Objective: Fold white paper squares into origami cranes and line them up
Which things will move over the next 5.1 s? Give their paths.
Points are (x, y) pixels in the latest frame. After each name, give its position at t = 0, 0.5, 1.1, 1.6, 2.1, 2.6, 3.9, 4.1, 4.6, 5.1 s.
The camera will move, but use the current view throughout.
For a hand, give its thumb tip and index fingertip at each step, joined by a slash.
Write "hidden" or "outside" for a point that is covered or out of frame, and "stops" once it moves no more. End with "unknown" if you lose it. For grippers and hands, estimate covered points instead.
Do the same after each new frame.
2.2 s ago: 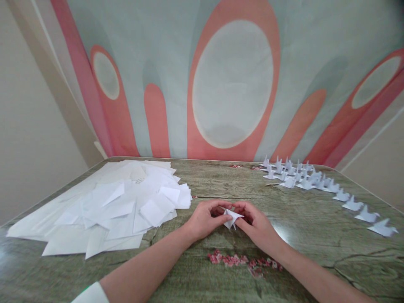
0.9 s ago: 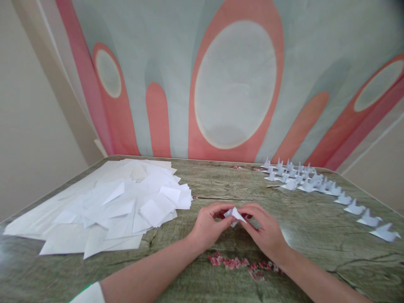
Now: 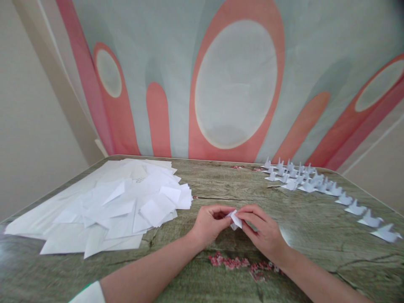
left hand: (239, 220)/(237, 212) (235, 219)/(237, 213) (235, 219)/(237, 214) (236, 218)/(240, 213) (231, 218)/(239, 215) (230, 222)/(232, 223) (227, 226)/(230, 225) stops
right hand: (244, 223)/(235, 219) (241, 222)/(233, 217) (238, 227)/(231, 219) (241, 223)/(235, 218) (240, 221)/(233, 217) (239, 222)/(233, 223) (238, 228)/(236, 231) (239, 229)/(238, 233) (243, 234)/(234, 232) (245, 235)/(233, 234)

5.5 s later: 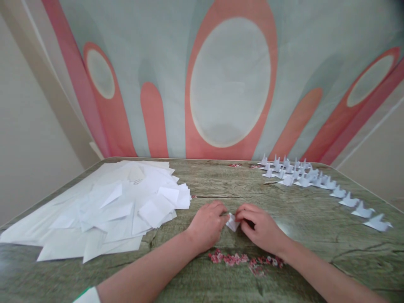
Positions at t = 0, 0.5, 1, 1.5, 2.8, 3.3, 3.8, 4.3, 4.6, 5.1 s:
left hand: (225, 223)/(230, 220) (230, 223)/(233, 220) (227, 216)/(229, 218) (230, 218)/(231, 216) (233, 227)/(235, 221) stops
right hand: (244, 222)/(236, 225) (234, 225)/(237, 223) (233, 221)/(234, 219) (238, 217)/(234, 219) (246, 216)/(243, 215) (241, 218)/(246, 220) (241, 220)/(247, 222) (241, 221)/(246, 222) (240, 223)/(245, 224) (239, 225)/(244, 225)

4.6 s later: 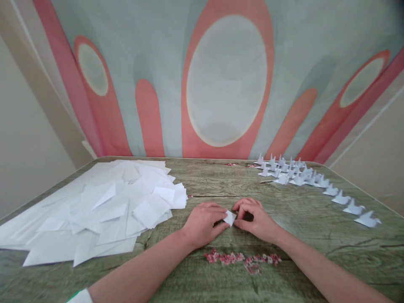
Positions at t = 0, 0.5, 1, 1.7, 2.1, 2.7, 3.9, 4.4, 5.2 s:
left hand: (229, 226)/(232, 220) (229, 226)/(232, 221) (229, 226)/(232, 221) (227, 226)/(231, 215) (224, 222)/(231, 215) (224, 222)/(232, 217) (224, 217)/(230, 209) stops
right hand: (236, 223)/(241, 223) (235, 224)/(240, 224) (235, 225)/(239, 226) (235, 226)/(238, 227) (234, 225)/(238, 227) (235, 223)/(239, 224) (235, 212)/(234, 217) (236, 211)/(233, 211) (231, 212)/(231, 216)

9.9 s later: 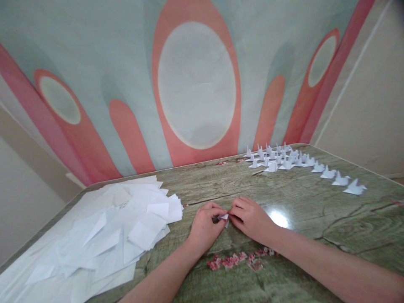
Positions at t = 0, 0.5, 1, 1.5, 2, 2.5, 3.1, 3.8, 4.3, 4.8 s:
partly folded white origami paper: (225, 219) (226, 217) (227, 214) (226, 214) (227, 216) (226, 216) (223, 214) (212, 201) (214, 202) (215, 203)
left hand: (225, 219)/(230, 216) (225, 222)/(229, 219) (226, 221)/(231, 221) (228, 223)/(229, 224) (233, 233)/(230, 221) (242, 247)/(231, 223) (251, 254)/(245, 246) (278, 264)/(285, 260) (256, 227)/(257, 222) (216, 211)/(216, 199)
right hand: (231, 215)/(231, 218) (232, 217)/(233, 220) (232, 218)/(234, 220) (232, 218)/(233, 220) (237, 216)/(230, 218) (233, 221)/(234, 220) (231, 215)/(225, 221) (217, 201)/(212, 206) (219, 204)/(214, 209) (223, 207)/(217, 205)

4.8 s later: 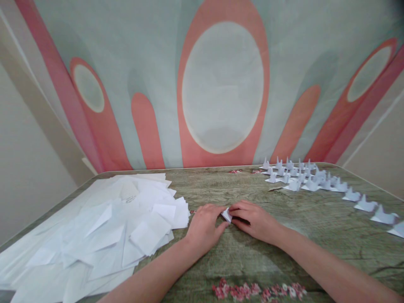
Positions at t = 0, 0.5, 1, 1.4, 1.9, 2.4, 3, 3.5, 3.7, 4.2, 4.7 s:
left hand: (227, 225)/(228, 211) (226, 220)/(226, 213) (222, 215)/(224, 216) (222, 214)/(222, 217) (222, 212)/(228, 210) (225, 212)/(229, 212) (223, 214)/(224, 213) (225, 217)/(226, 217) (224, 216)/(226, 217) (227, 214)/(227, 215) (231, 218)/(228, 214)
right hand: (235, 221)/(228, 218) (234, 216)/(230, 217) (233, 214)/(231, 216) (232, 213)/(232, 217) (233, 211)/(233, 214) (233, 211)/(233, 215) (233, 211)/(233, 214) (233, 212)/(232, 215) stops

